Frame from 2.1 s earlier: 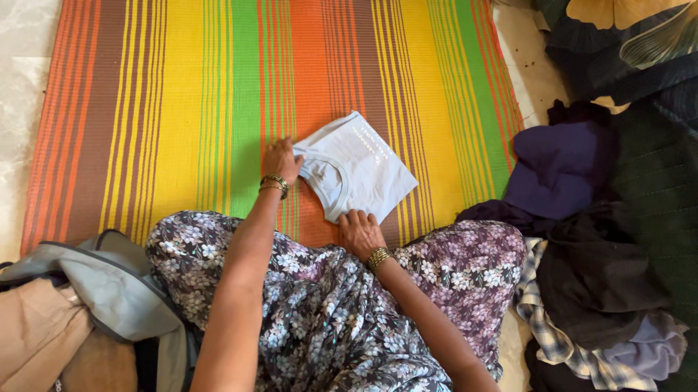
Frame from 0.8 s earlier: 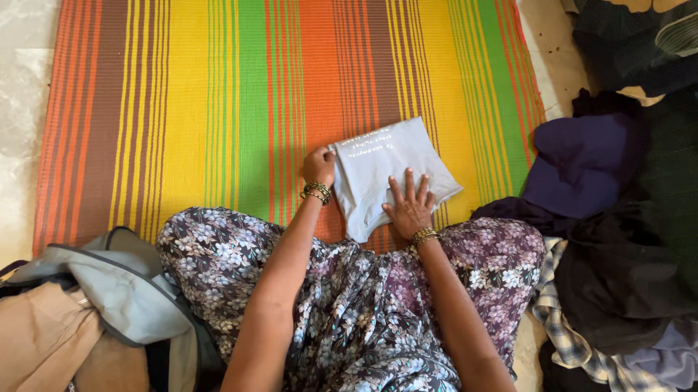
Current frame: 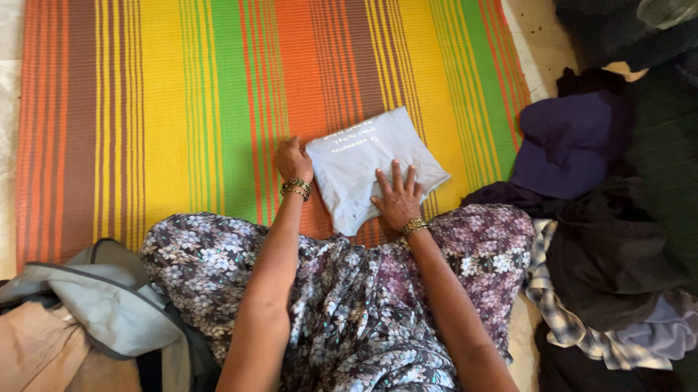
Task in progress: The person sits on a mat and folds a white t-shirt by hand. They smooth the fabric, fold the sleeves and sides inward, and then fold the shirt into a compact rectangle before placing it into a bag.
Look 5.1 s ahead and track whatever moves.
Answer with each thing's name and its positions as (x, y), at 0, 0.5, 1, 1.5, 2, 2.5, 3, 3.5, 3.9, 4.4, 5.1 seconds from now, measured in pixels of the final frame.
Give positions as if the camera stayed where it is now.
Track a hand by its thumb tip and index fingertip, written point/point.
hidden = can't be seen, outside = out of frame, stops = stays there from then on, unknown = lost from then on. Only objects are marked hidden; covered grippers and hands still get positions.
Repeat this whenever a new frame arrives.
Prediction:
left hand: (301, 147)/(299, 137) (357, 178)/(353, 148) (361, 229)/(361, 204) (353, 221)/(346, 209) (379, 208)/(369, 180) (388, 214)/(383, 180) (396, 215)/(393, 180) (393, 216)/(392, 180) (393, 214)/(389, 178) (387, 212)/(384, 178) (386, 213)/(380, 178)
right hand: (372, 199)/(378, 171) (452, 173)/(455, 168) (440, 173)/(452, 173) (454, 169)/(456, 173) (424, 163)/(449, 144) (380, 181)/(392, 157) (374, 157)/(379, 133) (379, 124)/(398, 106) (398, 141)/(426, 128) (412, 166)/(444, 159) (375, 176)/(388, 152)

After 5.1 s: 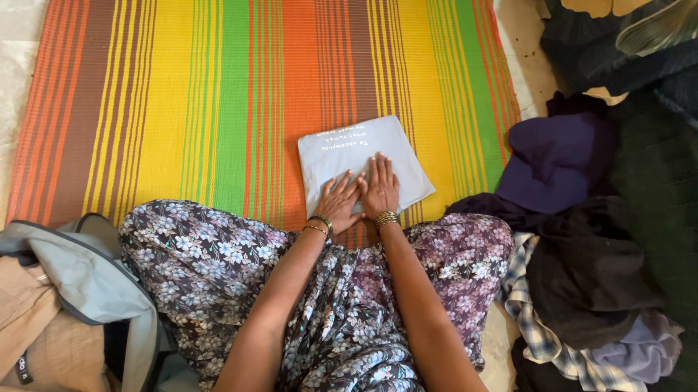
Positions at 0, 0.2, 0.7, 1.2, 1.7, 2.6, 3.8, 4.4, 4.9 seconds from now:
left hand: (366, 214)/(364, 180) (366, 203)/(362, 178) (348, 159)/(314, 136) (322, 156)/(306, 136) (297, 137)/(292, 130) (299, 140)/(305, 133) (359, 164)/(359, 141) stops

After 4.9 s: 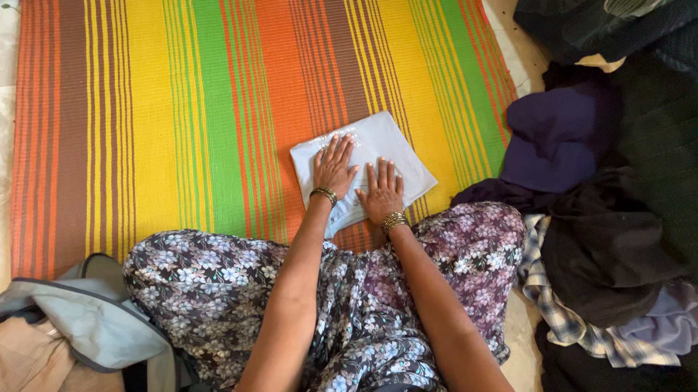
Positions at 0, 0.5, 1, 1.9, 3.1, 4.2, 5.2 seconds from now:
left hand: (358, 166)/(353, 141) (354, 178)/(348, 154) (351, 183)/(348, 159) (353, 185)/(348, 162) (353, 186)/(338, 161) (338, 188)/(334, 166) (352, 188)/(344, 162)
right hand: (357, 190)/(371, 163) (357, 195)/(369, 166) (347, 186)/(355, 160) (346, 178)/(357, 153) (325, 155)/(332, 133) (333, 175)/(340, 152) (340, 145)/(355, 122)

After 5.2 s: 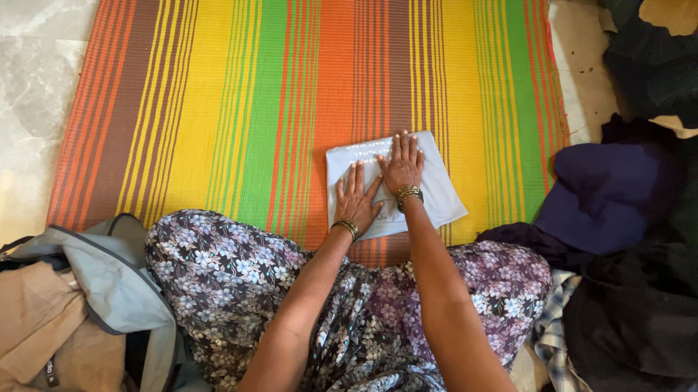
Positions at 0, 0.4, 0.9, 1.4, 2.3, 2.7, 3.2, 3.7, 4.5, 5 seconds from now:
left hand: (384, 201)/(381, 173) (384, 202)/(382, 173) (384, 202)/(381, 176) (384, 201)/(381, 176) (387, 203)/(381, 176) (386, 205)/(380, 179) (386, 205)/(378, 178) (384, 206)/(377, 179) (384, 206)/(378, 178) (380, 251)/(386, 219)
right hand: (379, 155)/(398, 135) (385, 172)/(403, 151) (391, 189)/(410, 168) (394, 180)/(412, 159) (405, 173)/(425, 154) (406, 186)/(424, 166) (407, 192)/(426, 174) (420, 175)/(438, 155) (433, 187)/(450, 169) (458, 224)/(451, 197)

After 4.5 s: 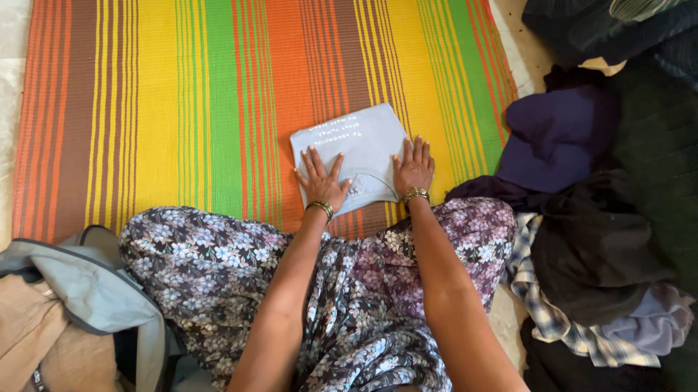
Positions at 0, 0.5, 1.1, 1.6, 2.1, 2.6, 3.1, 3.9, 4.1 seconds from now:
pale blue-white printed t-shirt: (356, 159) (356, 157) (356, 156) (371, 179) (341, 159) stops
left hand: (351, 180)/(341, 154) (352, 224)/(353, 192) (343, 196)/(343, 194) (327, 194)/(334, 183) (298, 148)/(292, 122) (294, 175)/(288, 176) (294, 172)/(285, 176) (293, 189)/(281, 168) (334, 172)/(329, 153)
right hand: (395, 157)/(408, 138) (423, 189)/(413, 164) (419, 183)/(409, 174) (433, 160)/(426, 162) (389, 148)/(400, 122) (380, 177)/(395, 169) (388, 177)/(396, 173) (386, 191)/(403, 169) (348, 191)/(359, 155)

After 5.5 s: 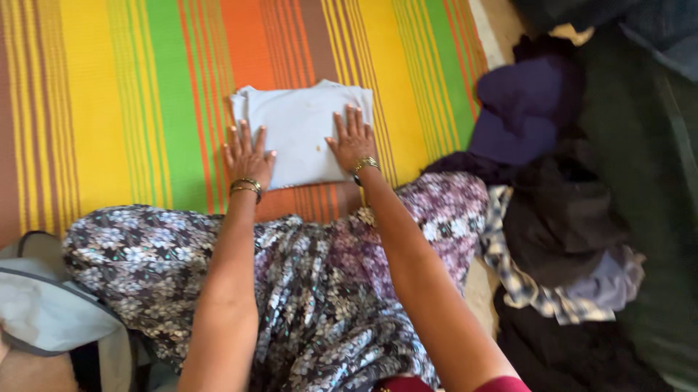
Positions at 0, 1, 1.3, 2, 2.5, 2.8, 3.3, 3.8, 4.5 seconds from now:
pale blue-white printed t-shirt: (305, 134) (304, 122) (308, 129) (316, 154) (310, 137) (312, 140) (308, 163) (286, 168) (314, 94)
left hand: (274, 152)/(261, 126) (311, 152)/(299, 126) (303, 145)/(287, 121) (284, 144)/(265, 119) (267, 158)/(241, 147) (272, 157)/(256, 153) (274, 171)/(231, 157) (285, 187)/(260, 163) (302, 122)/(314, 109)
right hand: (327, 137)/(337, 111) (333, 148)/(341, 124) (337, 140)/(350, 115) (346, 136)/(359, 112) (355, 143)/(366, 120) (348, 153)/(362, 123) (328, 168)/(327, 143) (288, 189)/(284, 167) (316, 128)/(310, 105)

